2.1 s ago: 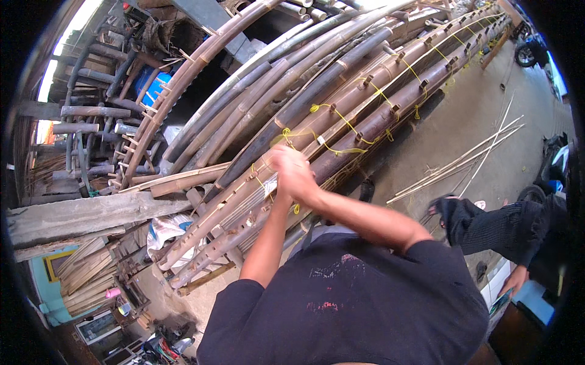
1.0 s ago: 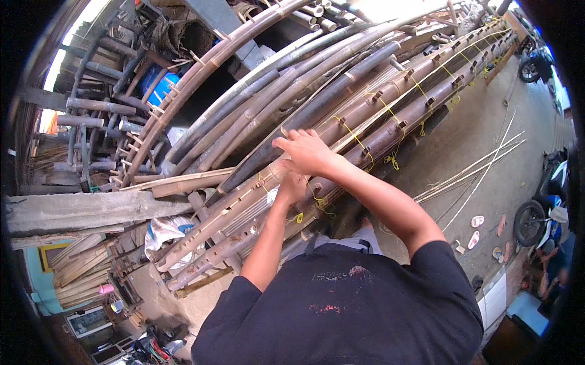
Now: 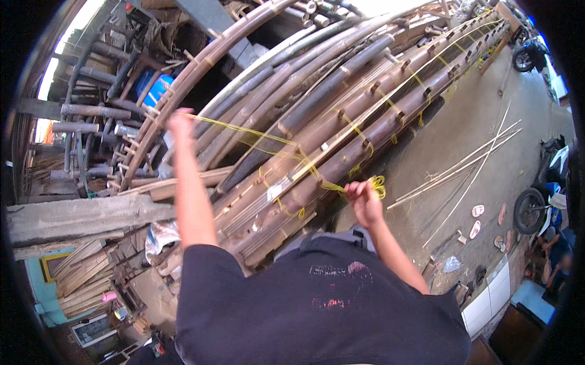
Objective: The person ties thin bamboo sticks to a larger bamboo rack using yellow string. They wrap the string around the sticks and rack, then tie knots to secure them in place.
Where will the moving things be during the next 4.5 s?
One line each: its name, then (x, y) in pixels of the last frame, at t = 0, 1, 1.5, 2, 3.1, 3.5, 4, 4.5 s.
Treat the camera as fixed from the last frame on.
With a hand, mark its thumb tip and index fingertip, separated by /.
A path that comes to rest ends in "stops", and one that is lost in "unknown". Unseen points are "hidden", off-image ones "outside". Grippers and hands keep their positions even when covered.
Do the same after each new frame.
yellow string: (315, 172) (310, 160) (310, 160) (310, 160) hidden hidden hidden hidden
yellow string: (279, 201) (190, 203) (292, 224) (281, 205) hidden hidden hidden hidden
left hand: (190, 116)/(192, 116) (278, 195)/(282, 190) (276, 193)/(280, 193) (258, 150)/(256, 154) unknown
right hand: (368, 181)/(355, 193) (203, 187)/(214, 190) (286, 244)/(298, 242) (307, 228)/(312, 234) (456, 191)/(453, 194) (458, 180)/(455, 182) (478, 139)/(475, 142) (473, 152)/(474, 154)

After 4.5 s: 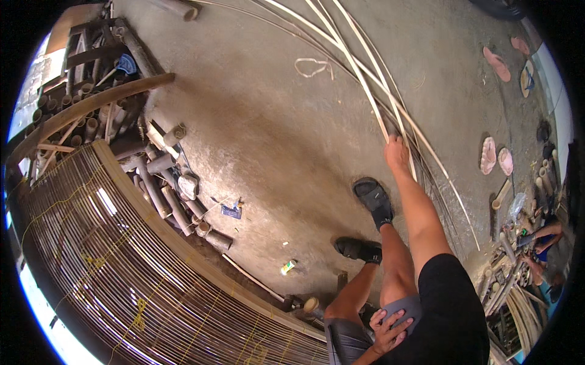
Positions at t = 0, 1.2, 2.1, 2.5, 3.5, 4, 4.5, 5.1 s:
long thin bamboo stick: (352, 64) hidden (185, 347) outside (87, 332) (75, 337) stops
yellow string: hidden hidden hidden hidden (43, 253) (72, 310) (41, 276) (47, 264)
left hand: (402, 325)/(409, 317) outside outside outside (47, 265)/(51, 261) (43, 263)/(47, 262) (40, 272)/(42, 265) (80, 339)/(84, 339)

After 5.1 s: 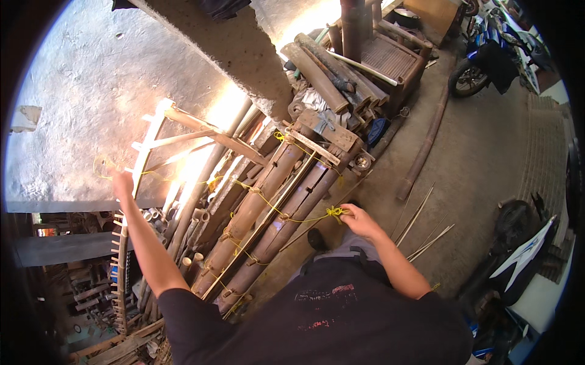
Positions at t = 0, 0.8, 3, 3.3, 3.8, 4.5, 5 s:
long thin bamboo stick: (251, 239) (258, 228) (228, 267) (204, 298) (199, 301) (204, 293) (204, 292)
yellow string: (274, 208) (252, 237) stops
yellow string: (288, 140) (256, 157) (222, 267) stops
yellow string: hidden (244, 241) (249, 240) (247, 297) (235, 314) (224, 269) (210, 285)
yellow string: hidden hidden hidden (191, 322) (191, 322) (191, 322) (169, 316)
left hand: (130, 156)/(131, 158) (309, 164)/(310, 165) (217, 212)/(217, 211) (226, 274)/(224, 270) (221, 271)/(223, 267) (187, 253)/(185, 246) (209, 290)/(205, 286)
right hand: (340, 214)/(337, 207) (268, 155)/(280, 154) (284, 261)/(271, 268) (219, 287)/(217, 290) (225, 307)/(237, 306) (248, 304)/(250, 300) (191, 308)/(192, 309)

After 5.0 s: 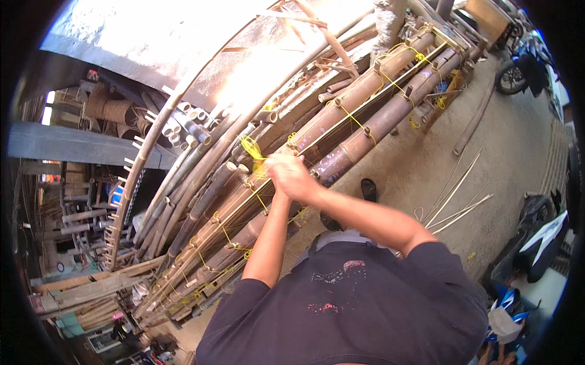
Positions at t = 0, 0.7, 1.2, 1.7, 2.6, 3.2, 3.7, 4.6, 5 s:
long thin bamboo stick: (261, 189) (278, 169) (278, 169) (244, 204) (228, 217) (214, 230) (235, 214) (225, 221) (205, 239)
yellow string: (254, 153) (304, 159) (265, 193) hidden hidden hidden hidden hidden hidden
yellow string: (261, 201) (261, 201) (261, 201) (195, 183) (245, 237) (260, 200) (260, 200) (260, 200) hidden
yellow string: hidden hidden hidden (217, 234) (217, 234) (189, 246) (224, 242) (203, 237) hidden
yellow string: hidden hidden hidden hidden hidden hidden (198, 257) (162, 272) (163, 243)
left hand: (302, 157)/(296, 153) (277, 120)/(283, 121) (253, 181)/(252, 178) (257, 187)/(260, 185) (219, 206)/(220, 202) (226, 219)/(226, 213) (219, 218)/(223, 215) (208, 243)/(206, 239) (203, 241)/(204, 236)
right hand: (286, 162)/(282, 166) (312, 209)/(320, 211) (287, 203)/(278, 206) (233, 186)/(246, 197) (249, 254)/(255, 249) (159, 250)/(163, 228) (234, 268)/(245, 268) (168, 272)/(168, 271) (174, 255)/(184, 257)

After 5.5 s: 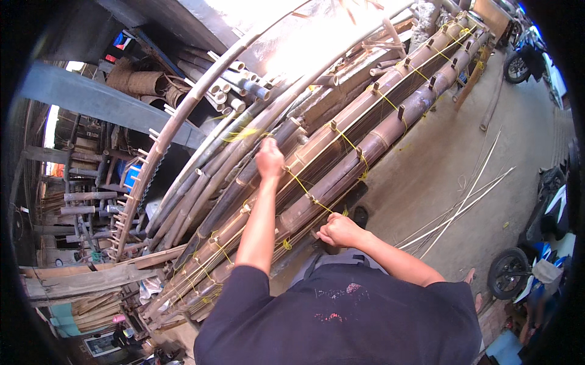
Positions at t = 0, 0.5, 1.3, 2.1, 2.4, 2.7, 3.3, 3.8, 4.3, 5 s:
long thin bamboo stick: (297, 173) (297, 173) (272, 201) (251, 216) (237, 232) (255, 217) (244, 226) (244, 226) (225, 242) (222, 250)
yellow string: hidden (224, 250) (224, 250) (224, 250) (235, 241) (205, 261) (224, 247) (223, 252) stops
yellow string: hidden hidden hidden hidden hidden hidden hidden (206, 272) (173, 277) (203, 267)
left hand: (273, 137)/(274, 137) (258, 215)/(255, 209) (256, 212)/(259, 210) (212, 222)/(214, 217) (232, 242)/(226, 235) (232, 235)/(235, 230) (208, 207)/(213, 204) (217, 263)/(217, 256) (210, 258)/(215, 255) (190, 237)/(193, 237)
right hand: (320, 233)/(330, 234) (283, 238)/(278, 242) (270, 264)/(280, 262) (354, 266)/(348, 264) (228, 252)/(224, 252) (205, 228)/(218, 223) (244, 283)/(254, 284) (228, 271)/(223, 272) (192, 270)/(201, 272) (227, 285)/(224, 285)

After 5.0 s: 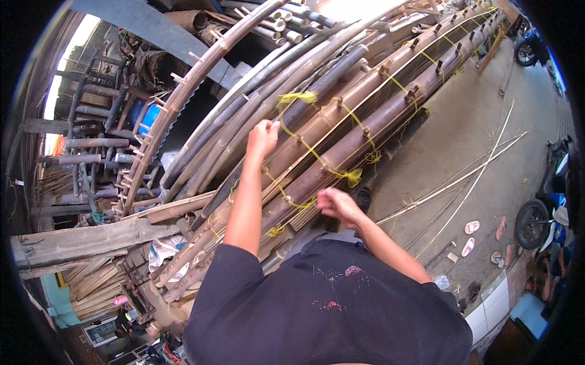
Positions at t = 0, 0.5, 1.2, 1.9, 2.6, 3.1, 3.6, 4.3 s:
yellow string: (247, 217) (247, 217) (247, 217) (205, 226) (241, 213) (244, 218) stops
yellow string: hidden hidden hidden hidden hidden (231, 241) (177, 206) (225, 234)
yellow string: (279, 187) (241, 208) (280, 192) (288, 172) (288, 172) hidden hidden hidden
left hand: (275, 125)/(275, 131) (282, 182)/(282, 176) (252, 143)/(252, 141) (256, 213)/(253, 203) (221, 177)/(227, 178) (216, 217)/(218, 223) (228, 233)/(228, 227) (197, 201)/(203, 200)
right hand: (329, 189)/(320, 194) (244, 168)/(256, 164) (349, 191)/(345, 196) (214, 207)/(225, 201) (265, 257)/(276, 260) (300, 243)/(291, 246) (186, 235)/(195, 232) (239, 272)/(249, 270)

